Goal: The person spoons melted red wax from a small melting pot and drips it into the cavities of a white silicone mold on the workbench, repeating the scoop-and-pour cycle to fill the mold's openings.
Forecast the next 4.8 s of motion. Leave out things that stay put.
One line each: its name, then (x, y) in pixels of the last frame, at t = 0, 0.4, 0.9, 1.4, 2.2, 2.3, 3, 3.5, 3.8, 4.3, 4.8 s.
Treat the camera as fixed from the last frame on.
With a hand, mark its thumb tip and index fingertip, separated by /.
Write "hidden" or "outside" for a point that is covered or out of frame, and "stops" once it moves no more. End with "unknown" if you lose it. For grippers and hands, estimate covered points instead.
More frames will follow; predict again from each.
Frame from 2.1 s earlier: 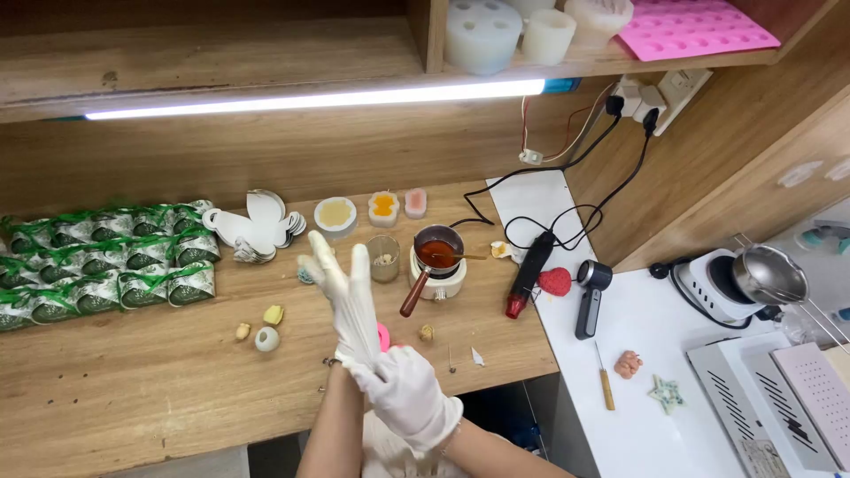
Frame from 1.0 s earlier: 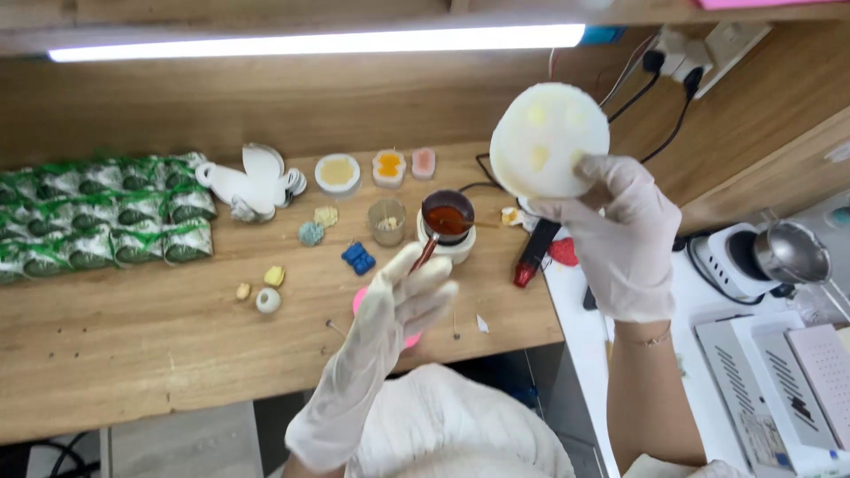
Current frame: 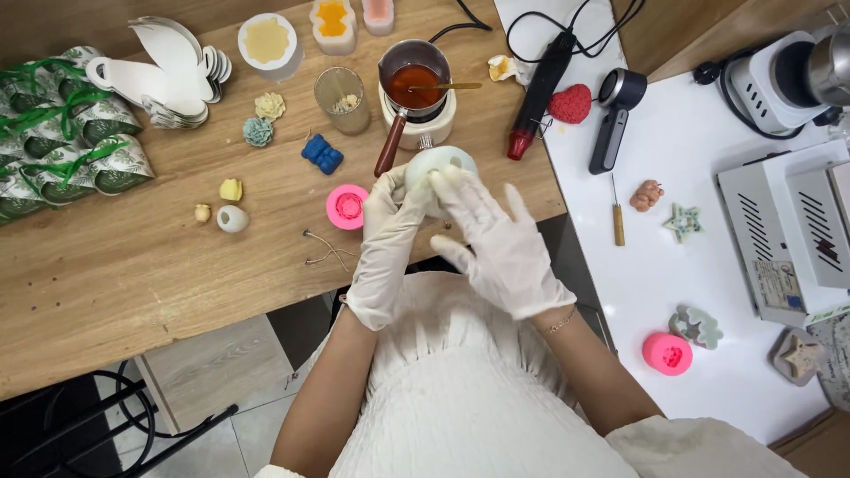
round white silicone mold with four cavities: (440, 173) (446, 189) (474, 200) (482, 204) (468, 201) (463, 194) stops
small metal melting pot with wooden handle: (413, 78) (413, 78) (413, 78) (413, 78) (413, 78) (413, 78) outside outside outside outside outside
long gold spoon: (445, 86) (445, 86) (445, 86) (445, 86) (445, 86) (445, 86) outside outside (472, 18) (486, 31) (481, 32)
left hand: (427, 177)/(417, 164) (407, 189)/(427, 171) (430, 206)/(449, 174) (446, 200)/(461, 181) (394, 231)/(400, 226) (379, 221)/(381, 215) (436, 145)/(433, 155) (433, 133)/(447, 170) (437, 141)/(442, 175) (441, 141)/(438, 170) (439, 154)/(427, 174)
right hand: (445, 221)/(471, 155) (525, 222)/(525, 199) (534, 223)/(524, 202) (515, 211)/(505, 191) (485, 207)/(486, 193) (484, 194)/(496, 175) (462, 89)/(458, 84) (509, 104)/(498, 97) (517, 117)/(506, 108) (528, 121)/(515, 113) (511, 134)/(506, 118)

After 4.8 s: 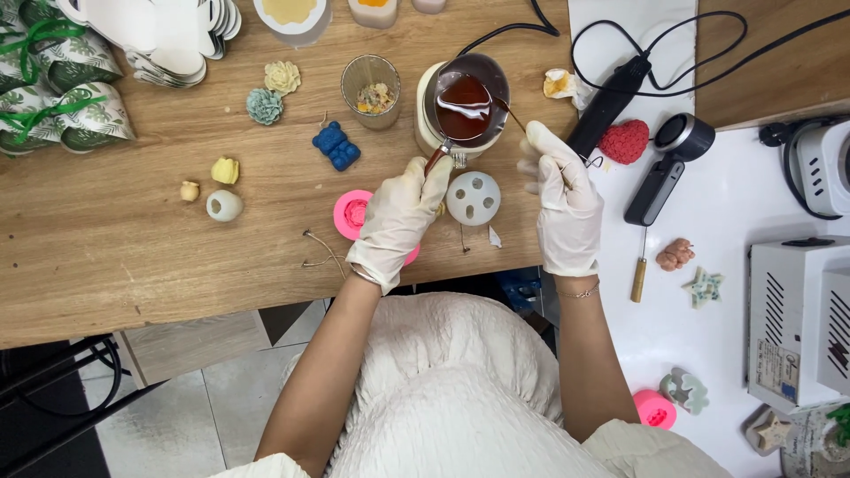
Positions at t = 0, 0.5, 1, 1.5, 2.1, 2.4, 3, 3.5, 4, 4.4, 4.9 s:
long gold spoon: (527, 133) (527, 143) (528, 147) (521, 145) (533, 156) (539, 188) (500, 193) (536, 157) (519, 148) (535, 171) (527, 192)
right hand: (544, 161)/(540, 131) (539, 170)/(535, 141) (563, 147)/(541, 138) (562, 138)/(533, 133) (584, 156)/(551, 148) (587, 185)/(555, 180) (513, 205)/(510, 200) (582, 161)/(555, 151) (565, 146)/(534, 139) (586, 172)/(553, 164) (564, 185)/(539, 184)

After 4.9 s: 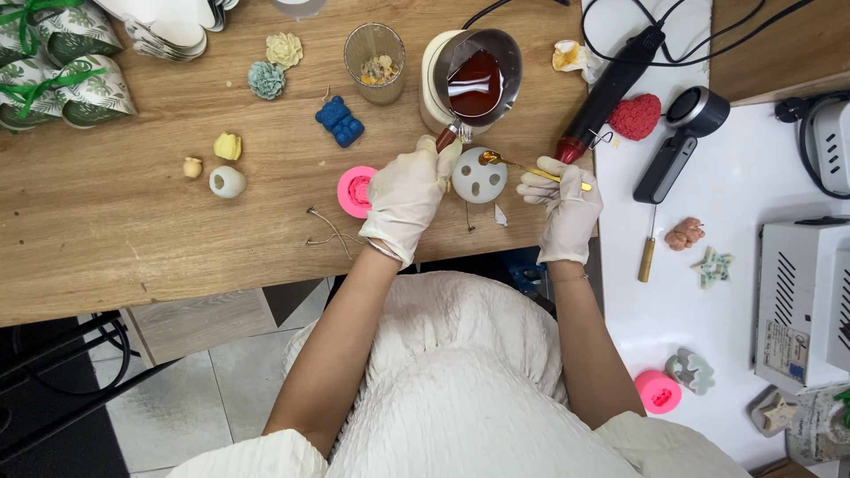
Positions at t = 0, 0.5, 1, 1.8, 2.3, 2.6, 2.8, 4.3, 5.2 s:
round white silicone mold with four cavities: (479, 175) (479, 175) (479, 175) (479, 175) (479, 175) (479, 175) (479, 175) (477, 179) (486, 158)
small metal melting pot with wooden handle: (477, 77) (478, 75) (477, 77) (477, 75) (477, 75) (479, 75) (478, 76) (328, 46) (278, 99)
long gold spoon: (535, 171) (505, 177) (540, 118) (553, 150) (520, 173) (547, 160) (535, 118) (391, 79) (341, 121)
crumpled wax-stained tissue: (570, 56) (570, 56) (570, 56) (570, 56) (570, 56) (570, 56) (570, 56) (570, 56) (583, 34)
left hand: (455, 149)/(429, 157) (455, 148)/(429, 155) (457, 146)/(430, 158) (456, 144)/(431, 156) (457, 145)/(430, 155) (459, 145)/(431, 157) (459, 146)/(431, 156) (333, 146)/(324, 172) (286, 191)/(281, 217)
right hand: (574, 164)/(548, 163) (508, 196)/(513, 186) (589, 114)/(557, 107) (608, 149)/(570, 141) (548, 173)/(533, 169) (560, 172)/(546, 159) (572, 121)/(553, 111) (487, 145)/(507, 143) (577, 65)/(571, 31)

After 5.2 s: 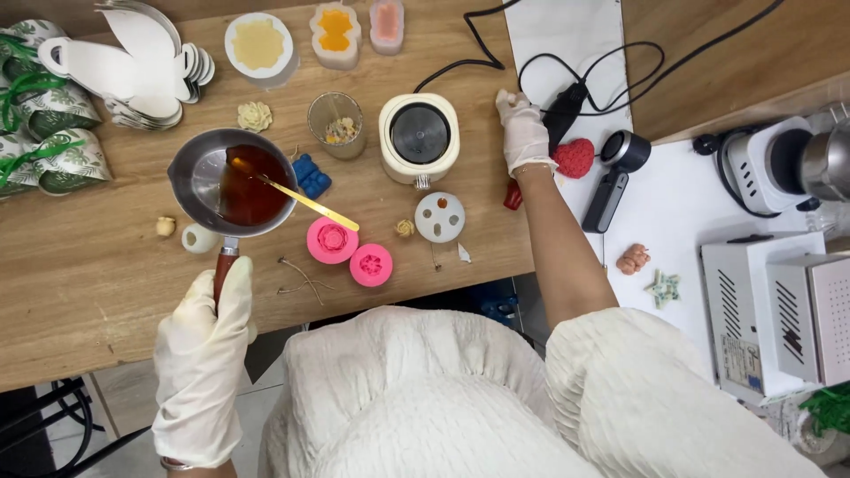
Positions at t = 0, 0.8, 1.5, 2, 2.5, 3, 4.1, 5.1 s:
small metal melting pot with wooden handle: (234, 182) (243, 183) (242, 185) (252, 119) (289, 134) (296, 182) (431, 120) (432, 116)
long gold spoon: (295, 195) (305, 196) (305, 197) (327, 122) (355, 149) (359, 197) (466, 146) (443, 125)
crumpled wax-stained tissue: (510, 100) (488, 126) (435, 137) (302, 204) hidden hidden hidden hidden
left hand: (243, 265)/(242, 289) (255, 268)/(259, 297) (256, 271)/(264, 302) (282, 223)/(294, 240) (311, 238)/(311, 250) (313, 278)/(322, 297) (418, 201)/(408, 217) (424, 179)/(417, 189)
right hand: (513, 122)/(503, 95) (485, 131)/(503, 72) (430, 136)/(429, 132) (311, 206)/(307, 179) (352, 179)/(331, 153) (334, 154)/(314, 126) (473, 162)/(461, 142) (473, 118)/(478, 92)

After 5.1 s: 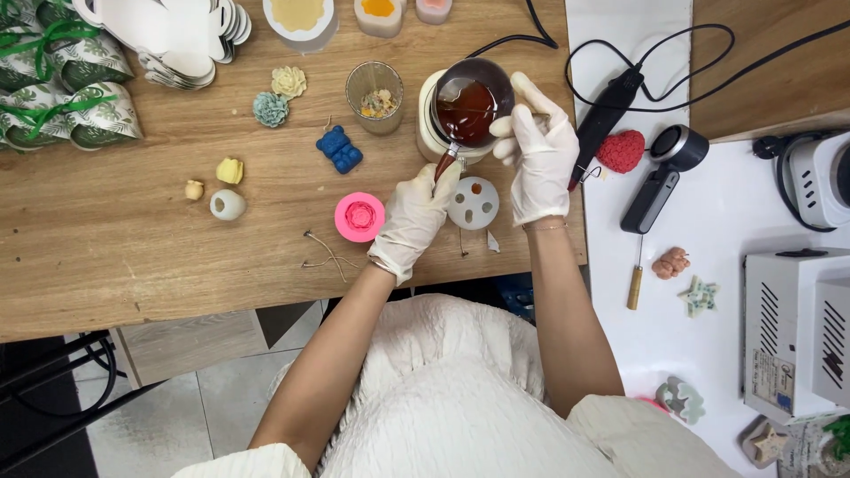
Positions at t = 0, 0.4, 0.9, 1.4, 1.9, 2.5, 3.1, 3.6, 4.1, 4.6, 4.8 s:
long gold spoon: (483, 113) (501, 120) (528, 143) (524, 144) (515, 148) (534, 165) (516, 199) (527, 198) (526, 145) (531, 154) (539, 173)
left hand: (457, 169)/(447, 177) (452, 171)/(439, 180) (453, 174)/(433, 182) stops
right hand: (518, 109)/(525, 81) (522, 125)/(510, 107) (546, 161)/(538, 134) (549, 157)/(535, 133) (551, 148)/(528, 140) (578, 171)/(551, 157) (547, 201)/(528, 194) (534, 218)/(529, 198) (562, 143)/(534, 132) (577, 159)/(547, 147) (589, 178)/(556, 165)

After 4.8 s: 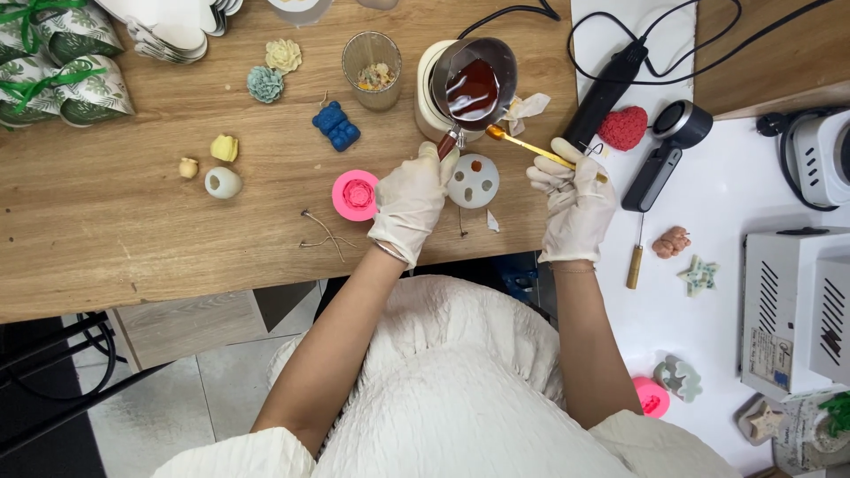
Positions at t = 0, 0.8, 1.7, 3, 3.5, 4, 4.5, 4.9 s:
long gold spoon: (543, 153) (494, 182) (529, 125) (493, 183) (544, 129) (530, 128) (544, 164) (526, 178)
right hand: (594, 157)/(560, 144) (506, 202)/(505, 184) (567, 125)/(540, 113) (499, 209)/(495, 188) (587, 137)/(563, 122) (575, 132)/(544, 119) (592, 170)/(562, 156) (560, 181)/(539, 173)

